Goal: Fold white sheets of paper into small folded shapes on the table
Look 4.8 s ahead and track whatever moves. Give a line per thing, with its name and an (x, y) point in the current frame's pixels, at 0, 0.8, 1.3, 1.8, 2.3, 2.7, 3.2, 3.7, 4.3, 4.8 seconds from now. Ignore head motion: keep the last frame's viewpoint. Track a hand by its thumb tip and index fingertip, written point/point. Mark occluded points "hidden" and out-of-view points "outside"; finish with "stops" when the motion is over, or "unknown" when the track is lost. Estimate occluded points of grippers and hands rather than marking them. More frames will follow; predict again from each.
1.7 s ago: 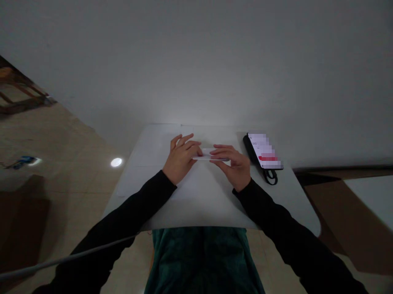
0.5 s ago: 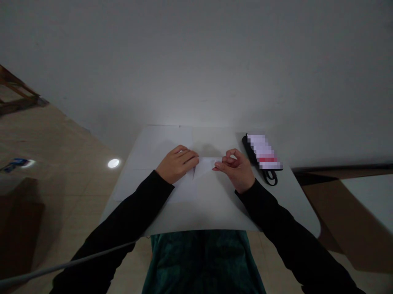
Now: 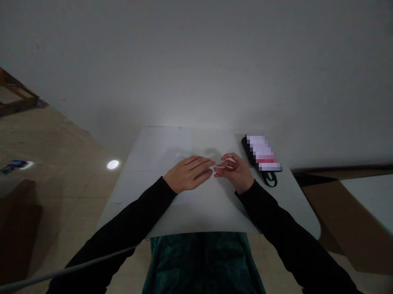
folded white paper: (213, 169) (210, 167) (204, 167) (200, 170) (193, 187) (191, 192) (188, 190) (185, 192) (208, 148) (207, 161)
left hand: (207, 175)/(211, 174) (208, 168)/(214, 166) (209, 168)/(211, 167) (205, 170)/(205, 161) (199, 172)/(204, 164) (206, 179)/(209, 171) (205, 184)/(208, 182) (202, 186)/(206, 185) (192, 150)/(186, 145) (186, 152)/(186, 153)
right hand: (216, 171)/(223, 161) (216, 167)/(213, 164) (213, 166)/(214, 163) (210, 170)/(211, 170) (214, 171)/(214, 168) (211, 177)/(211, 174) (208, 178)/(207, 175) (205, 185)/(204, 184) (228, 156)/(226, 154) (230, 162)/(225, 162)

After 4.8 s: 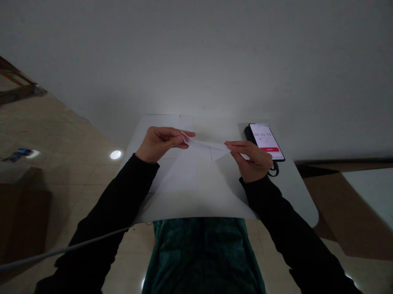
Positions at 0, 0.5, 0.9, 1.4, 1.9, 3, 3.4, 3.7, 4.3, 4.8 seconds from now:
folded white paper: (208, 149) (209, 149) (210, 146) (209, 153) (207, 152) (210, 140) (210, 141) (211, 139) (211, 141) (211, 143)
left hand: (186, 139)/(187, 141) (188, 143)/(185, 139) (192, 138)/(187, 141) (192, 150)/(193, 127) (193, 150)/(196, 140) (194, 139)/(191, 134) (191, 137)/(186, 137) (193, 139)/(192, 136) (195, 142)/(193, 137) (198, 147)/(196, 147)
right hand: (232, 150)/(227, 149) (232, 150)/(228, 148) (233, 149)/(230, 146) (233, 150)/(229, 148) (231, 152)/(226, 148) (222, 151)/(227, 150) (220, 154)/(227, 153) (224, 153)/(229, 151) (224, 151)/(231, 151) (222, 148)/(222, 155)

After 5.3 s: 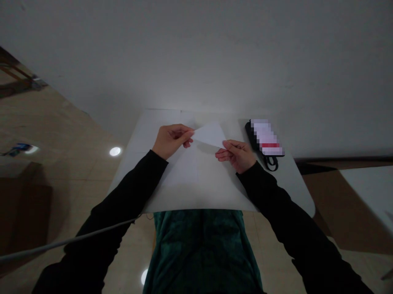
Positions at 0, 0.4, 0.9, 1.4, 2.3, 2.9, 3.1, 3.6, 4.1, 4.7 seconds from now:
folded white paper: (210, 135) (202, 140) (209, 147) (212, 150) (209, 149) (208, 147) (208, 152) (212, 161) (213, 155) (214, 147)
left hand: (194, 133)/(194, 133) (208, 152)/(208, 127) (212, 156)/(215, 137) (213, 158)/(216, 142) (200, 141)/(213, 140) (209, 148)/(204, 131) (213, 154)/(210, 139) (211, 150)/(210, 157) (218, 156)/(214, 140) (212, 147)/(211, 150)
right hand: (221, 143)/(220, 147) (210, 149)/(207, 157) (210, 156)/(213, 143) (211, 153)/(214, 145) (219, 149)/(216, 146) (219, 152)/(213, 149) (217, 147)/(217, 141) (216, 149)/(219, 151) (223, 144)/(228, 151) (220, 143)/(222, 153)

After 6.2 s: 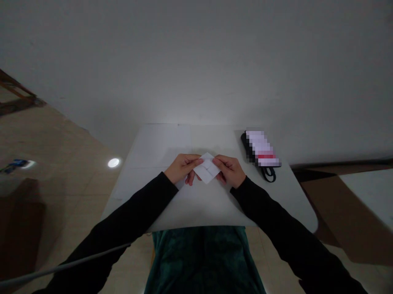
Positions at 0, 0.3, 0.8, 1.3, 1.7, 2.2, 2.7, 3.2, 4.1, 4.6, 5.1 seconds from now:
folded white paper: (207, 168) (206, 167) (205, 164) (205, 157) (205, 161) (208, 162) (208, 162) (209, 162) (214, 156) (213, 156) (205, 166)
left hand: (205, 160)/(208, 166) (209, 171)/(209, 160) (207, 164)/(207, 164) (203, 160)/(203, 142) (205, 178)/(209, 158) (204, 159)/(205, 157) (206, 161)/(206, 162) (208, 160)/(205, 155) (205, 158)/(199, 156) (203, 154)/(197, 155) (209, 163)/(203, 166)
right hand: (214, 159)/(212, 169) (212, 161)/(206, 164) (215, 159)/(210, 154) (214, 170)/(211, 156) (213, 172)/(210, 158) (216, 158)/(216, 160) (216, 158)/(216, 159) (215, 159)/(220, 159) (223, 153)/(228, 154) (221, 153)/(227, 155) (211, 163)/(219, 161)

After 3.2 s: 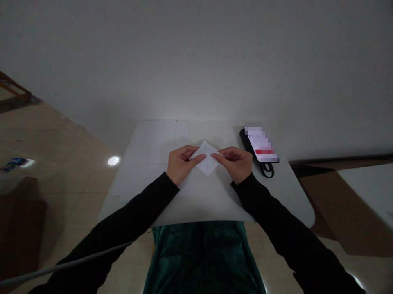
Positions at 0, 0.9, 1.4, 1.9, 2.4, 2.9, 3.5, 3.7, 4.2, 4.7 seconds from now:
folded white paper: (206, 158) (212, 153) (211, 153) (203, 163) (202, 162) (201, 162) (200, 161) (199, 162) (201, 163) (204, 165)
left hand: (205, 157)/(202, 152) (203, 154)/(196, 153) (200, 151)/(194, 152) (206, 159)/(201, 163) (204, 156)/(201, 160) (204, 156)/(200, 161) (202, 156)/(198, 159) (203, 158)/(196, 161) (204, 163)/(201, 164) (206, 166)/(206, 165)
right hand: (213, 156)/(217, 156) (221, 149)/(226, 150) (219, 149)/(225, 151) (209, 159)/(217, 158) (211, 159)/(215, 155) (212, 158)/(211, 155) (212, 157)/(215, 160) (209, 160)/(211, 161) (208, 164)/(209, 157) (206, 165)/(207, 162)

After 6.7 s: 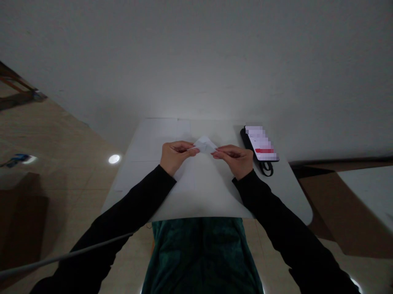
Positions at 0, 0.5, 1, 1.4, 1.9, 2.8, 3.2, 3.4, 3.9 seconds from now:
folded white paper: (206, 145) (203, 146) (197, 150) (196, 155) (196, 160) (205, 148) stops
left hand: (200, 150)/(196, 149) (201, 155)/(201, 151) (201, 151)/(192, 135) (201, 155)/(203, 148) (197, 160)/(196, 147) (203, 152)/(200, 154) (198, 144)/(195, 151) (200, 146)/(197, 151) (202, 149)/(196, 152)
right hand: (214, 153)/(216, 150) (216, 156)/(214, 154) (213, 162)/(205, 160) (209, 166)/(209, 150) (204, 167)/(200, 161) (210, 154)/(212, 155) (215, 150)/(211, 152) (215, 149)/(214, 151) (214, 151)/(214, 151)

